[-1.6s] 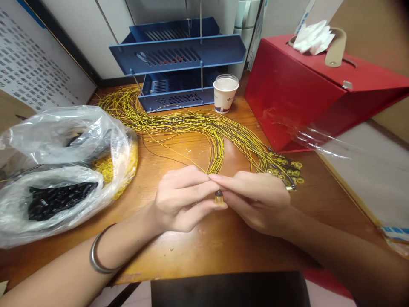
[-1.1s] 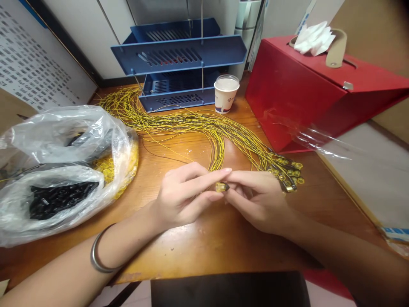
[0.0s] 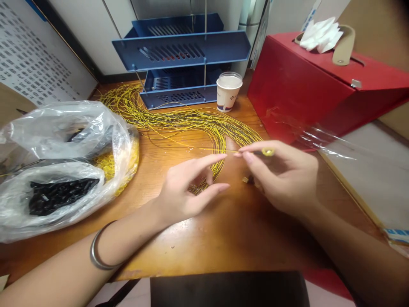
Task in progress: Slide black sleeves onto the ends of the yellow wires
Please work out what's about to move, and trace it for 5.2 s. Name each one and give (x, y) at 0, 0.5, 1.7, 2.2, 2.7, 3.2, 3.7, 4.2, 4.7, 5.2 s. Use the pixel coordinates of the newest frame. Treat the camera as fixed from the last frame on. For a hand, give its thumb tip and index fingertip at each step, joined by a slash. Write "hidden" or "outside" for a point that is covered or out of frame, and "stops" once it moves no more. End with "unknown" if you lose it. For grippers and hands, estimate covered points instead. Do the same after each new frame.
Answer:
yellow wire with sleeved connector: (266, 153) (235, 174) (244, 169) (221, 176) (217, 170) (217, 172) (217, 173) (257, 160) (258, 170) (258, 170)
left hand: (227, 190)/(228, 159) (212, 158)/(209, 138) (204, 157)/(208, 154) (223, 186)/(220, 165) (216, 175)/(220, 164) (218, 177)/(223, 165) (219, 179)/(222, 163) (217, 176)/(218, 167) (217, 174)/(217, 170) (215, 172)/(217, 171)
right hand: (241, 162)/(236, 159) (238, 168)/(226, 162) (248, 161)/(250, 168) (235, 172)/(230, 170) (231, 173)/(228, 170) (229, 177)/(227, 175) (229, 177)/(226, 174) (255, 153)/(254, 149) (256, 162)/(254, 152) (256, 161)/(253, 153)

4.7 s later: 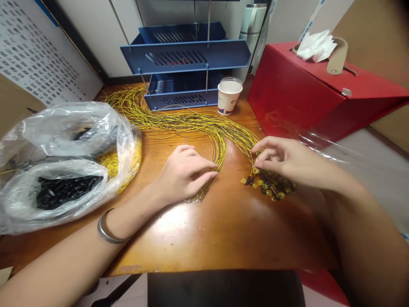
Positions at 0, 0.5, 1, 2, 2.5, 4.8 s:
right hand: (254, 164)/(253, 155) (254, 163)/(252, 155) (257, 159)/(262, 154) (242, 167)/(248, 170) (241, 168)/(246, 171) (237, 172)/(240, 174)

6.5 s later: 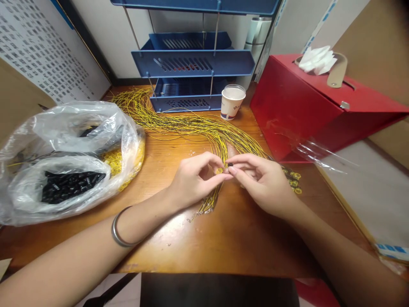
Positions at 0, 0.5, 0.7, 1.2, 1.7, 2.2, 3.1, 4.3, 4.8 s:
small black sleeve: (229, 165) (234, 163) (235, 162) (235, 162) (234, 163) (232, 166) (236, 162) (226, 173) (257, 226)
single yellow wire: hidden hidden hidden hidden hidden hidden hidden (226, 163) (229, 187)
left hand: (231, 177)/(222, 169) (208, 162)/(208, 160) (136, 163)/(133, 157) (83, 179)/(80, 175) (106, 169)/(106, 167) (91, 165)/(88, 161) (193, 174)/(192, 168) (230, 153)/(224, 160) (230, 181)/(235, 174)
right hand: (231, 171)/(226, 164) (234, 169)/(233, 162) (235, 169)/(234, 162) (237, 169)/(235, 163) (235, 170)/(234, 164) (235, 172)/(232, 166) (239, 167)/(235, 163) (229, 177)/(223, 174) (243, 221)/(240, 222)

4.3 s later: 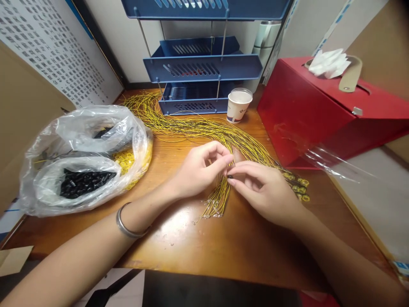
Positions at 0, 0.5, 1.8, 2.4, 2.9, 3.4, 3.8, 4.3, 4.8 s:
small black sleeve: (230, 177) (259, 232) (240, 181) (249, 181) (246, 187) (247, 185) (248, 190) (249, 173) (244, 184)
single yellow wire: (230, 166) (233, 191) (248, 219) (262, 226) (282, 267) (287, 284) (245, 279) (257, 247) (256, 282)
left hand: (234, 157)/(228, 163) (234, 184)/(240, 178) (221, 186)/(242, 174) (224, 181)/(235, 164) (226, 185)/(234, 181) (222, 176)/(230, 163) (226, 186)/(237, 175) (220, 178)/(231, 163) (221, 174)/(228, 157)
right hand: (233, 181)/(227, 178) (245, 226)/(242, 226) (240, 187)/(235, 181) (247, 186)/(241, 180) (247, 192)/(240, 185) (245, 189)/(240, 184) (247, 194)/(240, 187) (249, 177)/(245, 171) (243, 188)/(236, 182)

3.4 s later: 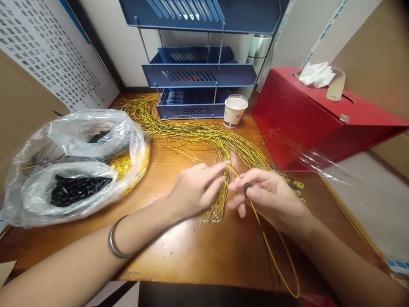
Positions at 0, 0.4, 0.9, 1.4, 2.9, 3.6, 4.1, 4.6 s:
small black sleeve: (247, 189) (248, 194) (249, 177) (245, 188) (249, 184) (238, 170) (247, 162) (267, 147)
single yellow wire: (291, 288) (249, 285) (259, 252) (260, 289) (256, 296) (232, 271) (230, 257) (174, 192)
left hand: (221, 180)/(229, 168) (225, 190)/(236, 179) (219, 182)/(230, 168) (220, 178)/(226, 162) (223, 176)/(221, 189) (190, 142)/(197, 148) (180, 130)/(188, 136) (89, 91)/(122, 98)
right hand: (246, 193)/(241, 188) (248, 198)/(241, 192) (249, 181)/(245, 176) (243, 192)/(237, 187) (248, 188)/(244, 184) (235, 174)/(234, 170) (245, 165)/(244, 161) (266, 151)/(266, 145)

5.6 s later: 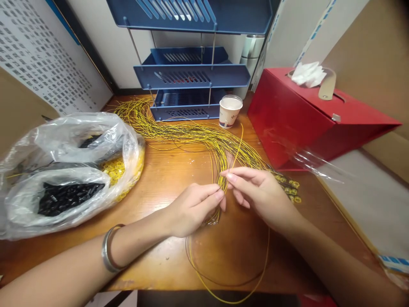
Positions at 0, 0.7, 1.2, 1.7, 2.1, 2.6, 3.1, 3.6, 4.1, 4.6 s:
single yellow wire: (230, 302) (196, 279) (187, 272) (187, 271) (182, 273) (180, 275) (182, 275) (192, 271) (194, 268) (191, 269)
left hand: (226, 192)/(222, 214) (217, 172)/(220, 174) (215, 174)/(219, 164) (212, 170)/(219, 176) (222, 185)/(230, 193) (214, 174)/(216, 178) (217, 177)/(216, 178) (209, 168)/(211, 172) (202, 161)/(203, 163) (208, 166)/(211, 169)
right hand: (227, 176)/(220, 177) (210, 206)/(215, 212) unknown

